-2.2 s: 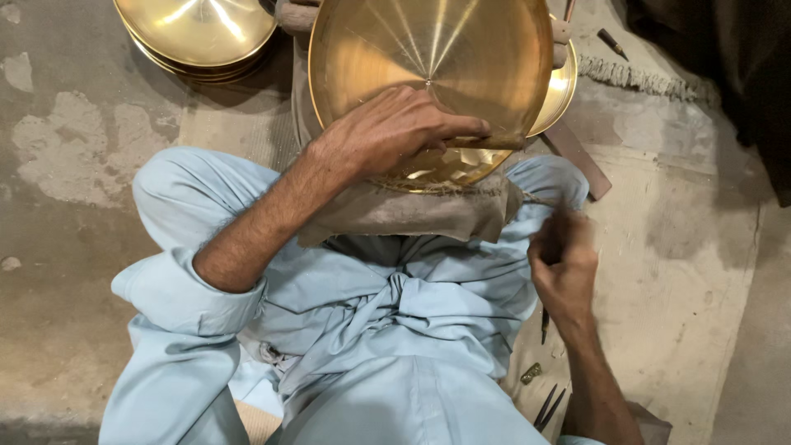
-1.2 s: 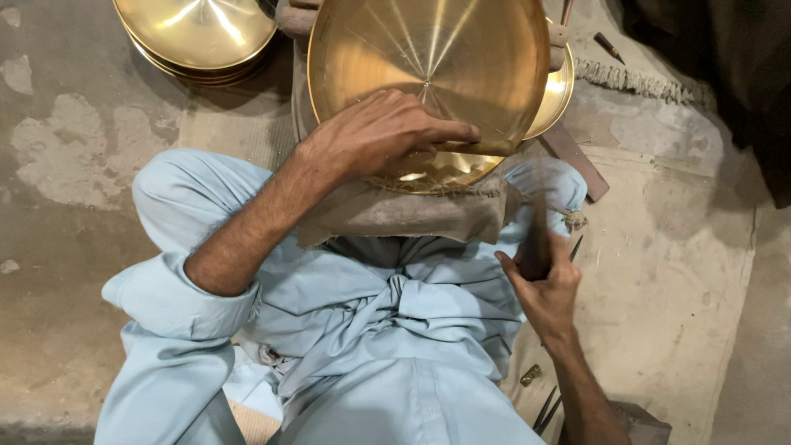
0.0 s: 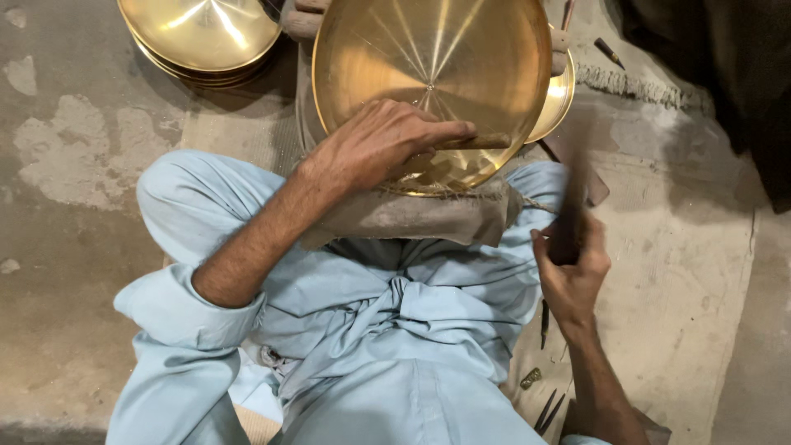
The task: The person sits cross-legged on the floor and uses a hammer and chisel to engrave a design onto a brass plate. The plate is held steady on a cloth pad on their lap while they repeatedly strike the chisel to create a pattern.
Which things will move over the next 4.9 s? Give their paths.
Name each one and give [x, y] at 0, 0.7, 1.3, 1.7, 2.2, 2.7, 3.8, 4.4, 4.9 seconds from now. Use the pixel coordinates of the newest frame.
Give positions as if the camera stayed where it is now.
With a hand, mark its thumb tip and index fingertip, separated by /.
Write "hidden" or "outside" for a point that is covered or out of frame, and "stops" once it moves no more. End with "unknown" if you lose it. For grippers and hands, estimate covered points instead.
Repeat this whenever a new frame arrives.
wooden mallet stick: [572, 198] [633, 72] [569, 60] [556, 21] [564, 45] [554, 56] [603, 160] [536, 204] [552, 186]
small metal chisel: [470, 142] [441, 104] [407, 98] [391, 104] [405, 100] [405, 107] [458, 127] [464, 130] [465, 137]
left hand: [436, 147]/[478, 125] [422, 131]/[437, 81] [403, 131]/[394, 76] [411, 126]/[383, 92] [415, 130]/[397, 83] [420, 133]/[397, 84] [430, 146]/[461, 110] [430, 147]/[455, 125] [431, 141]/[471, 122]
right hand: [536, 236]/[570, 212] [603, 149]/[649, 83] [616, 85]/[573, 31] [587, 51]/outside [603, 75]/[580, 9] [596, 73]/[570, 11] [580, 185]/[609, 140] [538, 249]/[560, 200] [519, 232]/[553, 206]

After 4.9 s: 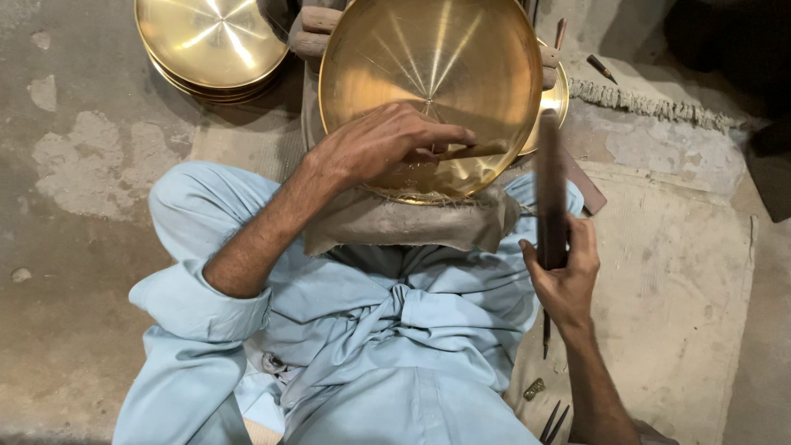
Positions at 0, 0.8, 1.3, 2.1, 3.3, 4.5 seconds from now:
wooden mallet stick: [551, 198] [562, 215] [580, 137] [577, 91] [569, 131] [577, 173]
small metal chisel: [465, 151] [464, 158] [406, 100] [432, 118] [456, 131] [461, 129]
left hand: [432, 155]/[470, 136] [431, 167]/[474, 140] [398, 134]/[405, 82] [436, 152]/[430, 105] [438, 155]/[458, 109] [444, 155]/[464, 110]
right hand: [520, 243]/[553, 217] [529, 248]/[562, 226] [527, 186]/[560, 163] [535, 139]/[575, 96] [602, 162]/[605, 110] [593, 202]/[589, 144]

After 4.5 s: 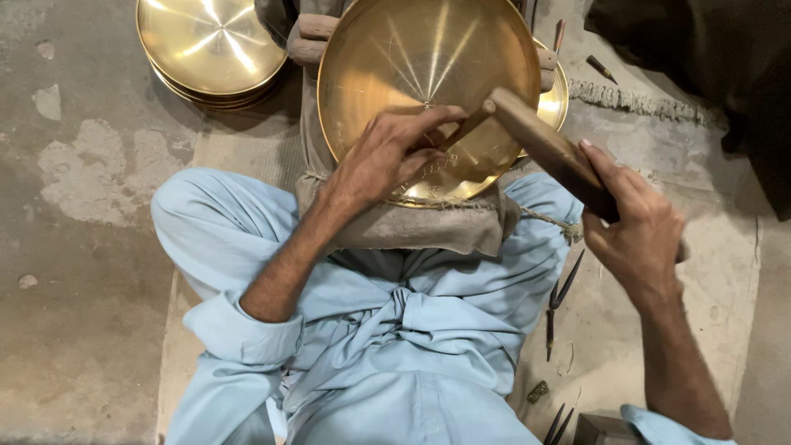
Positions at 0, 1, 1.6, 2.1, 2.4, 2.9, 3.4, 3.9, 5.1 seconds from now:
wooden mallet stick: [578, 173] [609, 165] [563, 159] [571, 145] [579, 124] [561, 86] [535, 77] [541, 77] [565, 152]
small metal chisel: [461, 131] [471, 149] [470, 144] [465, 136] [459, 129] [420, 122] [397, 133] [401, 132] [466, 147]
left hand: [445, 157]/[464, 112] [440, 169]/[479, 129] [440, 160]/[470, 129] [442, 157]/[464, 118] [437, 152]/[457, 110] [417, 150]/[414, 105] [422, 152]/[394, 128] [424, 151]/[396, 123] [429, 168]/[472, 127]
right hand: [596, 202]/[590, 144] [583, 205]/[625, 173] [585, 192]/[592, 145] [594, 176]/[594, 124] [608, 156]/[605, 104] [612, 103]/[566, 63] [583, 72]/[534, 45] [582, 83]/[533, 40] [574, 200]/[598, 147]

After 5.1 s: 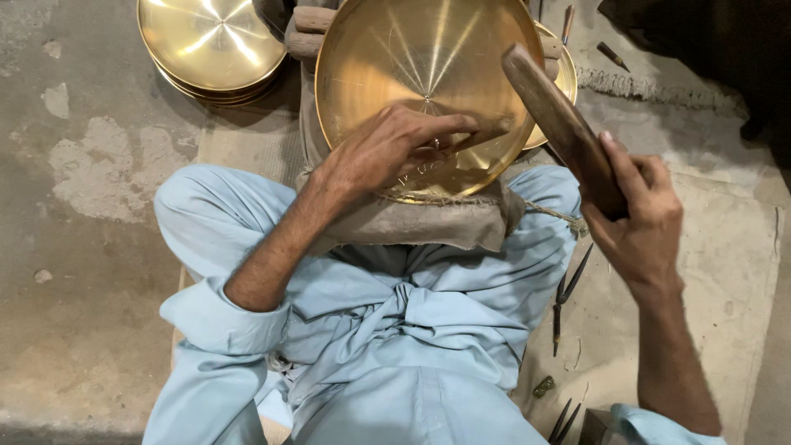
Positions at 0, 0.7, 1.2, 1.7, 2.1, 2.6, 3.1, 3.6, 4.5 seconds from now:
wooden mallet stick: [575, 142] [620, 170] [622, 157] [651, 143] [562, 167] [567, 150] [572, 116] [557, 86] [522, 48]
small metal chisel: [472, 138] [473, 147] [470, 144] [467, 143] [468, 145] [467, 136] [448, 120] [425, 114] [393, 131]
left hand: [434, 161]/[477, 118] [442, 147]/[476, 127] [437, 154]/[470, 123] [437, 166]/[470, 124] [438, 167]/[468, 126] [438, 155]/[463, 119] [429, 145]/[440, 94] [413, 149]/[414, 100] [419, 146]/[387, 125]
right hand: [583, 192]/[609, 137] [575, 205]/[614, 166] [574, 200]/[607, 170] [592, 197]/[652, 156] [577, 205]/[595, 158] [593, 186]/[602, 137] [604, 149]/[594, 96] [599, 117]/[557, 62] [573, 59]/[516, 14]

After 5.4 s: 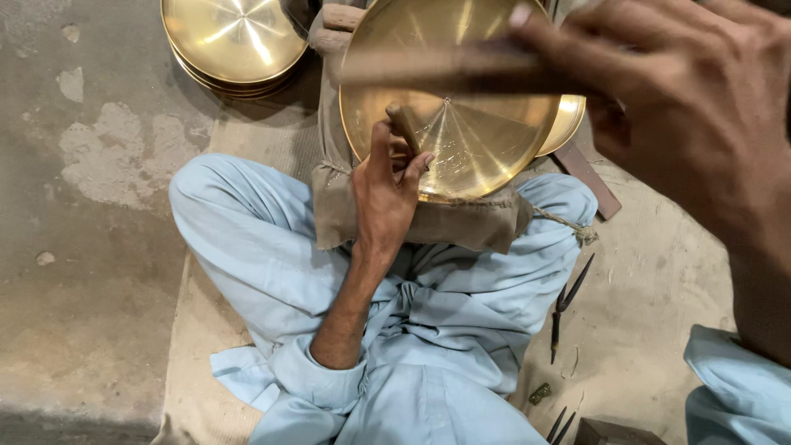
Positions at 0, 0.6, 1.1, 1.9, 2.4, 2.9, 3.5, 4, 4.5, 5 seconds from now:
wooden mallet stick: [525, 68] [562, 34] [614, 58] [585, 204] [565, 179] [628, 153] [577, 157] [581, 85] [587, 112] [621, 148]
small metal chisel: [407, 135] [409, 124] [440, 121] [475, 159] [475, 141] [476, 148] [428, 120] [424, 120] [451, 131] [472, 157]
left hand: [430, 152]/[400, 132] [433, 146]/[401, 109] [439, 152]/[440, 102] [434, 173]/[476, 143] [449, 159]/[477, 124] [440, 165]/[473, 128] [427, 153]/[430, 105] [429, 156]/[420, 103] [425, 161]/[449, 110] [434, 175]/[469, 136]
right hand: [598, 92]/[543, 35] [601, 76]/[550, 40] [617, 109]/[610, 54] [571, 228]/[594, 182] [570, 222]/[592, 174] [589, 202]/[634, 156] [577, 216]/[605, 147] [597, 143]/[620, 76] [609, 151]/[613, 89] [591, 200]/[636, 158]

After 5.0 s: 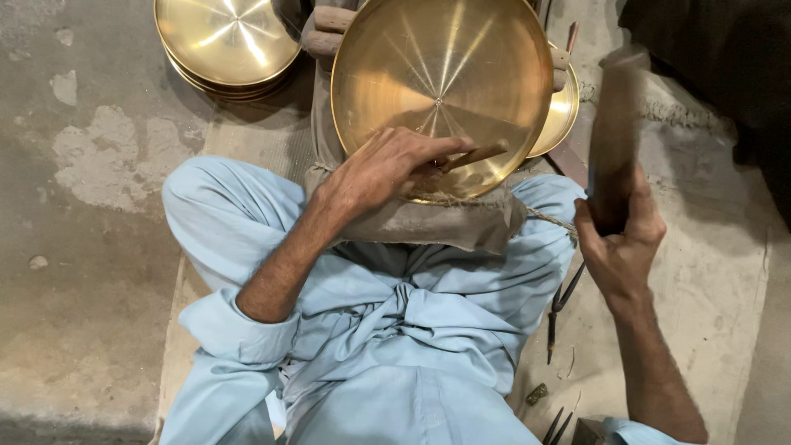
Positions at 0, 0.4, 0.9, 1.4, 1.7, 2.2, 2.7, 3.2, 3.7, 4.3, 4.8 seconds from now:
wooden mallet stick: [614, 148] [578, 155] [573, 140] [578, 102] [558, 77] [572, 92] [580, 79] [604, 201] [615, 179] [590, 166] [613, 146]
small metal chisel: [467, 158] [462, 142] [437, 123] [420, 122] [412, 127] [381, 106] [450, 76] [499, 120] [506, 143] [503, 126] [486, 107]
engraved brass plate: [441, 99] [441, 99] [441, 99] [441, 99] [441, 99] [443, 95] [434, 91] [422, 98] stops
left hand: [429, 177]/[465, 137] [437, 169]/[458, 127] [429, 157]/[440, 105] [418, 156]/[415, 104] [423, 154]/[407, 112] [396, 140]/[372, 84] [448, 123]/[445, 56] [469, 132]/[507, 103] [474, 147]/[516, 132] [472, 138]/[509, 113] [468, 134]/[493, 89]
right hand: [585, 200]/[629, 159] [576, 197]/[608, 146] [596, 173]/[604, 122] [601, 114]/[555, 69] [589, 99]/[548, 37] [536, 150]/[560, 121] [537, 101]/[563, 75] [519, 231]/[531, 233] [582, 225]/[633, 198] [601, 203]/[630, 164] [640, 184]/[641, 118]

